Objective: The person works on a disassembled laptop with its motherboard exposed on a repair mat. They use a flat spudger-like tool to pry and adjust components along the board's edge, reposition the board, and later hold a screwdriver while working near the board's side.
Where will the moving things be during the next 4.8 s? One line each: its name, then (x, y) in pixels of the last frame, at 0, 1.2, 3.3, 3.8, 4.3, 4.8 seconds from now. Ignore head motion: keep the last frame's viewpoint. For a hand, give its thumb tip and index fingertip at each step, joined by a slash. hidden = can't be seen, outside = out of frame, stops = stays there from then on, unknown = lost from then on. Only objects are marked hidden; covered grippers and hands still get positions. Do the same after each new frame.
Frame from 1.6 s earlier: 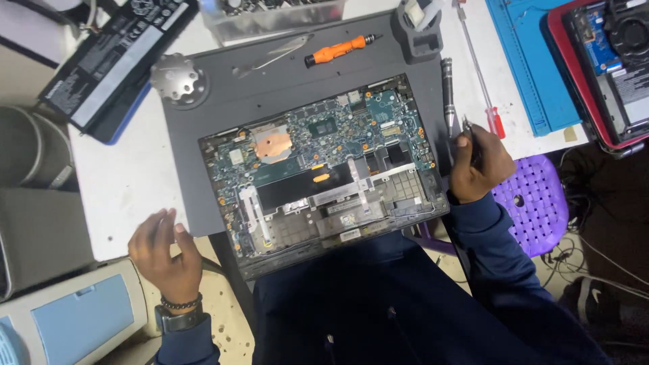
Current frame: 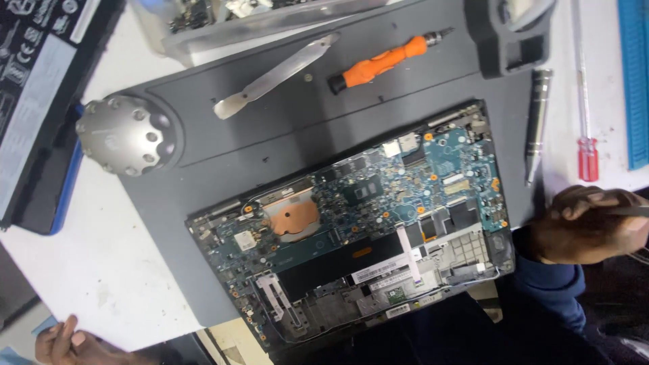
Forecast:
metal tweezers: (621, 211) (609, 209) hidden (629, 145) (626, 164) (616, 187)
left hand: (74, 334)/(78, 323) (80, 332)/(81, 318) (61, 360)/(67, 331) outside/(62, 343) (66, 355)/(68, 337) (66, 357)/(70, 331)
right hand: (636, 218)/(596, 203) (633, 210)/(569, 193) unknown

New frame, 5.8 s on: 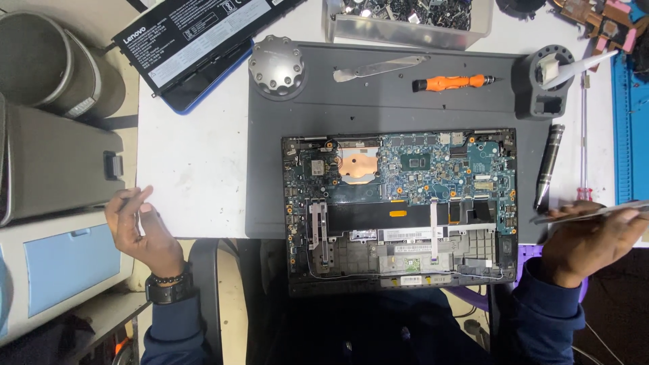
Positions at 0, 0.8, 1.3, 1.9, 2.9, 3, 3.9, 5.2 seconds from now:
metal tweezers: (593, 213) (599, 207) (606, 205) (604, 202) (591, 212) (593, 208) (594, 211) (594, 204)
right hand: (628, 211)/(627, 195) (621, 207)/(599, 189) (618, 207)/(586, 196) (616, 206)/(581, 202) (611, 207)/(568, 206) (613, 205)/(571, 202) (615, 210)/(569, 208) (613, 205)/(574, 206)

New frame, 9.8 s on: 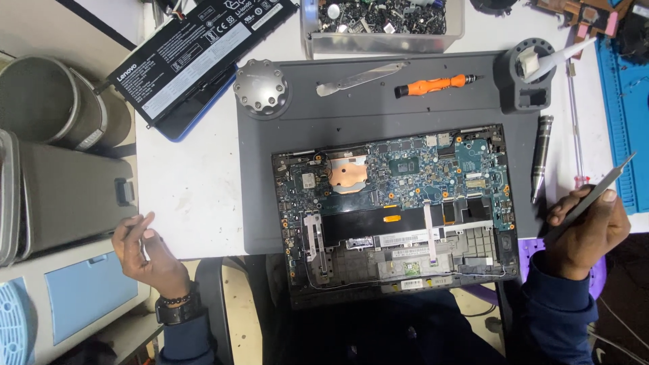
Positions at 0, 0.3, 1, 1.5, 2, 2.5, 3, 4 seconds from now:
metal tweezers: (590, 198) (596, 197) (601, 194) (598, 199) (603, 199) stops

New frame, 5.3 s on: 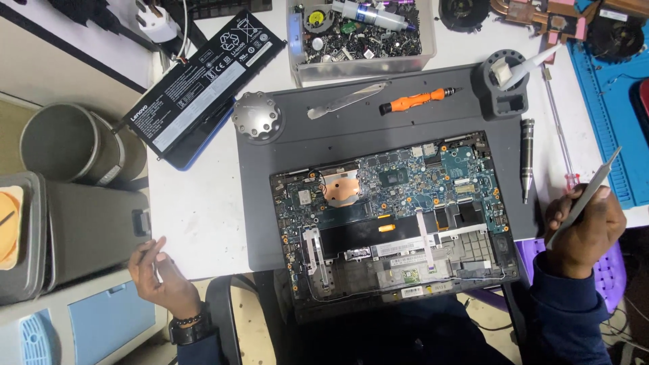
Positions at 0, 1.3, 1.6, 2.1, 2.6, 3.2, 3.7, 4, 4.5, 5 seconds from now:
metal tweezers: (586, 197) outside outside (545, 180) (555, 190) (556, 197) (545, 192) (541, 189) (547, 188) (519, 210)
left hand: (161, 254)/(164, 242) (162, 259)/(162, 248) (161, 259)/(161, 248) (152, 276)/(148, 266) (151, 259)/(166, 270) (147, 261)/(161, 263) (147, 264)/(153, 286) (159, 263)/(150, 252) (199, 213)/(197, 204) (223, 203)/(231, 188)
right hand: (606, 189)/(570, 197) outside outside (545, 190)/(548, 169) (559, 179)/(560, 178) (551, 185)/(554, 188) (540, 186)/(543, 188) (541, 188)/(543, 188) (548, 184)/(547, 180) (559, 190)/(539, 187)

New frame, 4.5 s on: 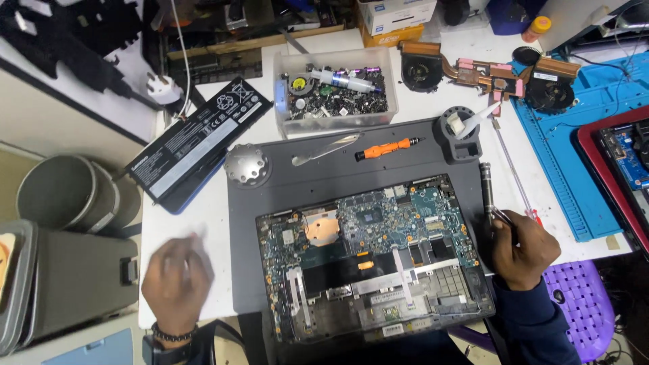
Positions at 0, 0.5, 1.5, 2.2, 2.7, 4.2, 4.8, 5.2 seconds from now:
metal tweezers: (504, 220) (483, 241) (513, 227) (515, 226) (506, 221) (496, 213) stops
left hand: (187, 250)/(186, 240) (211, 240)/(219, 226) (212, 239)/(219, 227) (212, 245)/(219, 230) stops
right hand: (504, 216)/(503, 213) (512, 221)/(498, 220) (522, 228)/(527, 223) (530, 229)/(530, 220) (514, 224)/(510, 214) (502, 217)/(505, 213) stops

